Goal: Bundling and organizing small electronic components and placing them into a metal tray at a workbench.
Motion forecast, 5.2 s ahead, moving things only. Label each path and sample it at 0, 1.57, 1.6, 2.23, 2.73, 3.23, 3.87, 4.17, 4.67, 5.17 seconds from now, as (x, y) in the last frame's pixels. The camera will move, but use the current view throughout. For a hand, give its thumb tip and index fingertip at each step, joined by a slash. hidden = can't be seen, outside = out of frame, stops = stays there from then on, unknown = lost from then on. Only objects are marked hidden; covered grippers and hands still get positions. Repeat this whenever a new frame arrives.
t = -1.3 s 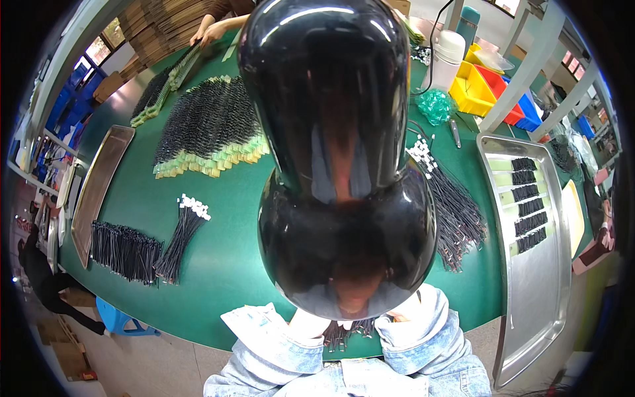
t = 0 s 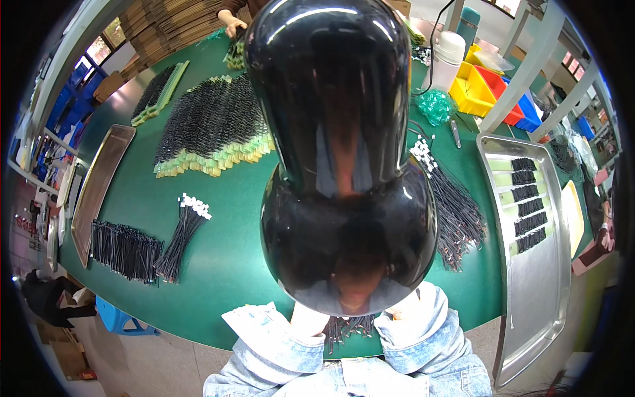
bundle of black wires with white connectors: (349, 326) (358, 317) (358, 317) (360, 319) (361, 318) (360, 318) (364, 315) (364, 315) (363, 310) (392, 273)
left hand: (341, 281)/(353, 291) (343, 273)/(350, 301) (340, 270)/(347, 300) (346, 282)/(354, 293) (343, 281)/(351, 301) (346, 286)/(353, 303) (337, 290)/(350, 296) (351, 290)/(360, 293) (343, 275)/(352, 290) (389, 300)/(381, 266)
right hand: (343, 266)/(343, 251) (352, 261)/(348, 238) (351, 260)/(346, 239) (356, 273)/(352, 248) (345, 271)/(347, 246) unknown

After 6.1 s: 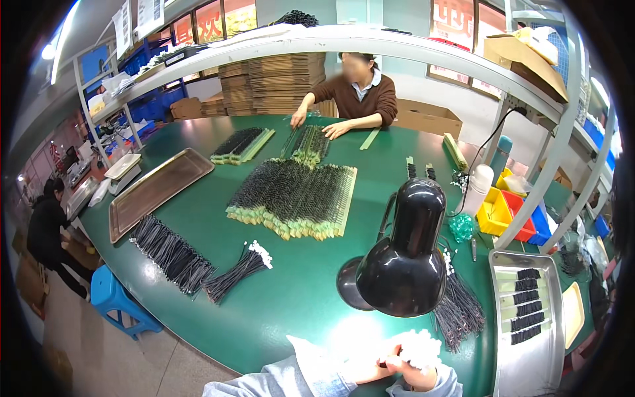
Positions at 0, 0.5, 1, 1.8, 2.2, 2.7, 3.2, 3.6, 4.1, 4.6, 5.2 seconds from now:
bundle of black wires with white connectors: (412, 355) (406, 363) (400, 361) (360, 346) (362, 344) (369, 347) (366, 345) (369, 347) (356, 355) (357, 351) (357, 348)
left hand: (394, 357)/(399, 344) (392, 367)/(397, 350) (378, 358)/(379, 337) (362, 356)/(371, 366) (378, 356)/(387, 366) (372, 346)/(382, 354) (370, 342)/(380, 351) (370, 341)/(380, 349) (369, 352)/(378, 358) stops
right hand: (373, 365)/(373, 350) (376, 369)/(378, 359) (376, 363)/(373, 353) (352, 373)/(348, 360) (341, 380)/(338, 371) (339, 387)/(337, 383) (340, 388)/(340, 384) (341, 386)/(337, 380) outside outside outside

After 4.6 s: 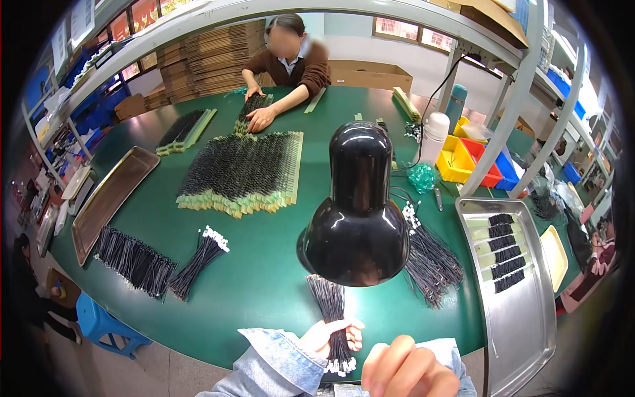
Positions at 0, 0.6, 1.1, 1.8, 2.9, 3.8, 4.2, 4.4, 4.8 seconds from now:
bundle of black wires with white connectors: (334, 323) (334, 320) (333, 320) (332, 321) (336, 342) (332, 347) stops
right hand: outside outside outside outside (345, 299)/(341, 278) (344, 301)/(344, 282) (346, 303)/(341, 287) stops

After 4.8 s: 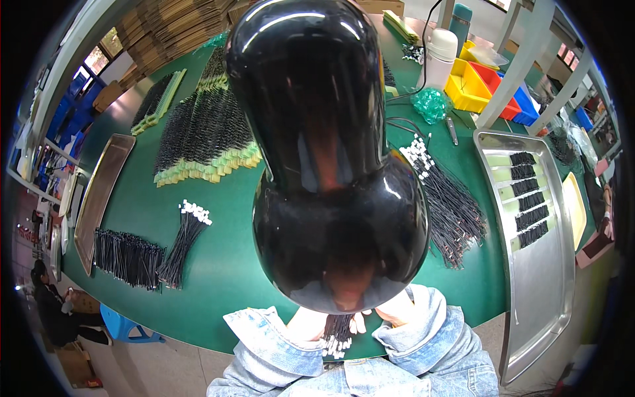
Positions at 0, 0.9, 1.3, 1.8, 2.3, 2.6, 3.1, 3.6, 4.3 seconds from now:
bundle of black wires with white connectors: (337, 328) (342, 330) (342, 329) (345, 327) (343, 326) (344, 321) (363, 303) (363, 302) (350, 280)
left hand: (353, 297)/(363, 291) (356, 297)/(362, 289) (354, 295)/(366, 291) (353, 294)/(368, 297) (360, 296)/(369, 291) (356, 292)/(351, 285) (394, 297)/(386, 296) (387, 291)/(384, 293) (393, 289)/(381, 266)
right hand: (343, 275)/(341, 252) (343, 267)/(336, 249) (347, 268)/(341, 250) (355, 273)/(338, 263) (350, 274)/(338, 256) (366, 257)/(364, 228) (436, 223)/(385, 205) (434, 223)/(385, 201) (418, 233)/(369, 209)

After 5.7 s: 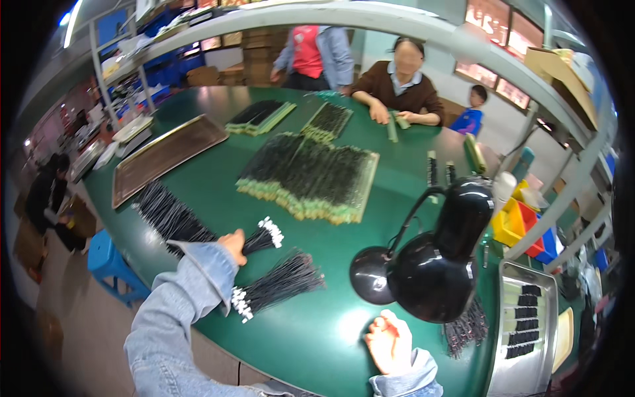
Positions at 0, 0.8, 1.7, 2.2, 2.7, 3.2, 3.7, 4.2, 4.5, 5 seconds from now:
bundle of black wires with white connectors: (276, 286) (276, 286) (276, 286) (276, 286) (283, 281) (270, 247) (272, 253) stops
bundle of black wires with white connectors: (248, 244) (301, 308) (311, 346) (246, 231) (272, 262) (264, 239) hidden hidden hidden hidden
left hand: (243, 260)/(236, 240) (300, 311)/(298, 305) (346, 356)/(357, 355) (261, 243)/(251, 240) (275, 308)/(265, 252) (264, 266)/(250, 236) (358, 364)/(374, 338) (423, 347)/(437, 327) (422, 344)/(437, 326) (423, 347)/(435, 332)
right hand: (393, 318)/(387, 317) (346, 358)/(365, 328) (315, 373)/(319, 356) (340, 350)/(338, 338) (338, 354)/(337, 342) (342, 352)/(341, 341) (486, 278)/(485, 266) (454, 305)/(456, 290) (457, 301)/(460, 286) (460, 296)/(462, 284)

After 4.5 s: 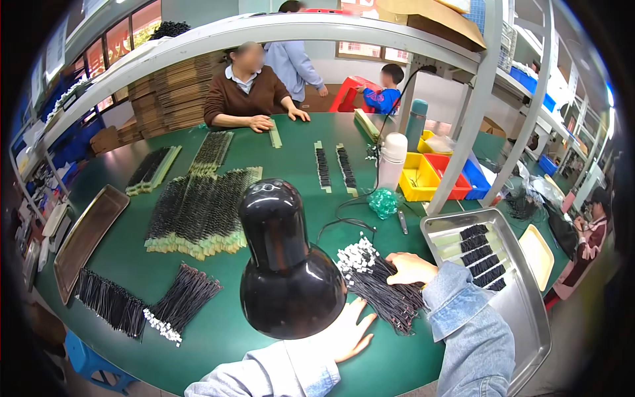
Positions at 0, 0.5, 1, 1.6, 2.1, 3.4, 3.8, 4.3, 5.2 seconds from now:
bundle of black wires with white connectors: hidden (392, 266) (392, 260) (400, 257) (402, 254) (408, 256) (429, 230) (431, 231) (452, 226)
left hand: (368, 335)/(373, 314) (368, 338)/(373, 320) (366, 333)/(374, 320) (403, 310)/(399, 283) (401, 309)/(395, 291) (406, 305)/(397, 282) stops
right hand: (388, 280)/(387, 264) (389, 274)/(388, 261) (390, 274)/(381, 265) (396, 259)/(390, 259) (394, 257)/(387, 259) (397, 255)/(398, 254) (413, 229)/(412, 229) (419, 230)/(416, 227) (450, 210)/(446, 206)

